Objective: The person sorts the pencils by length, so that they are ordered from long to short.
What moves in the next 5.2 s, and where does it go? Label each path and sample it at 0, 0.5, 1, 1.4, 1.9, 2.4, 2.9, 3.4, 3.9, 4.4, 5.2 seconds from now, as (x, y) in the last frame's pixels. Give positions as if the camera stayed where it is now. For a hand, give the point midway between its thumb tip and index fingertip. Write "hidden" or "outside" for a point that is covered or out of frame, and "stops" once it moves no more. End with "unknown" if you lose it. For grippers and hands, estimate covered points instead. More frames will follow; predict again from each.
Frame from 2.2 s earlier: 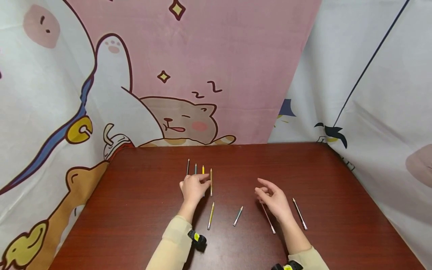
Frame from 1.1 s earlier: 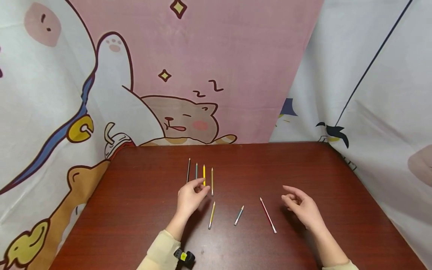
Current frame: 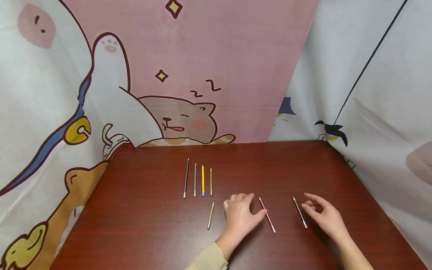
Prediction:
red pencil: (267, 215) (267, 215) (267, 214) (267, 215) (266, 213) (263, 211) (263, 211) (263, 210) (262, 206) (250, 193) (225, 182)
short black pencil: (300, 212) (300, 212) (300, 212) (300, 212) (301, 210) (300, 209) (301, 209) (301, 208) (303, 204) stops
left hand: (264, 204) (271, 211) (271, 212) (272, 210) (272, 211) (270, 210) (269, 210) (268, 210) (266, 208) (255, 195) (230, 184)
right hand: (309, 201) (305, 204) (301, 205) (300, 206) (301, 205) (302, 206) (304, 207) (305, 207) (307, 203) stops

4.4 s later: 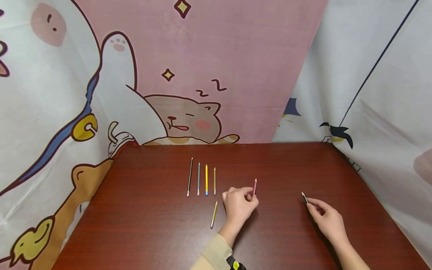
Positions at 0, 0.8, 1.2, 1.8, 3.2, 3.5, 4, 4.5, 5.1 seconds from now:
red pencil: (254, 193) (229, 181) (225, 182) stops
short black pencil: (308, 205) (309, 204) (300, 200) (281, 196) (258, 189) (254, 187) (247, 184) (243, 183) (239, 182)
left hand: (258, 196) (234, 183) (229, 182) (226, 182) (226, 182) (227, 183) (227, 183) (226, 180) (219, 177)
right hand: (313, 202) (313, 202) (305, 198) (286, 196) (262, 189) (258, 186) (252, 182) (247, 180) (243, 179)

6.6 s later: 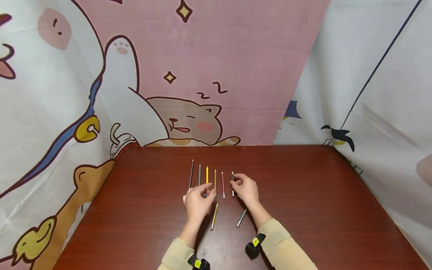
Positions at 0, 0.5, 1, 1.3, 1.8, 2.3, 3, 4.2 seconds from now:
left hand: (217, 188) (216, 193) (217, 196) (219, 198) (218, 201) (217, 206) (217, 210) (220, 214)
right hand: (237, 180) (236, 182) (235, 182) (235, 182) (241, 186) (254, 197) (257, 209) (245, 215)

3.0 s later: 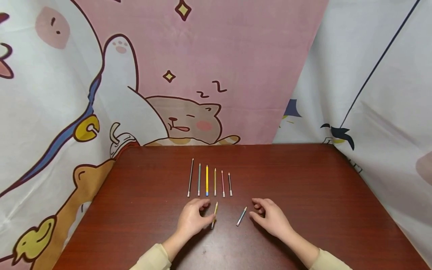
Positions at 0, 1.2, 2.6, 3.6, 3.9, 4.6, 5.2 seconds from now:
short yellow pencil: (215, 214) (214, 215) (212, 214) (212, 214) (212, 212) (221, 202) (233, 191)
short teal pencil: (242, 216) (239, 213) (242, 208) (244, 207) (243, 206) (251, 199) (257, 190)
left hand: (217, 209) (220, 213) (219, 213) (216, 214) (216, 213) (227, 204) (239, 193)
right hand: (256, 208) (245, 214) (244, 209) (248, 208) (249, 207) (256, 200) (261, 190)

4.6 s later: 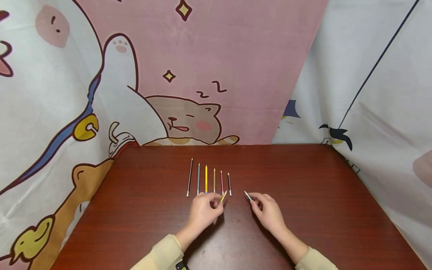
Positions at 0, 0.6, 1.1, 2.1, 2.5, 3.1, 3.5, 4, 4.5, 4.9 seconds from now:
short yellow pencil: (221, 202) (232, 191) (236, 183) stops
short teal pencil: (250, 199) (256, 189) (257, 188) (259, 187) (259, 187) (259, 186) (256, 185) (251, 184) (247, 181) (245, 181)
left hand: (226, 204) (238, 192) (240, 184) (240, 184) (240, 185) (242, 183) (238, 182) (234, 182) stops
right hand: (255, 200) (261, 190) (262, 188) (264, 188) (264, 187) (264, 187) (261, 185) (256, 183) (251, 181) (250, 181)

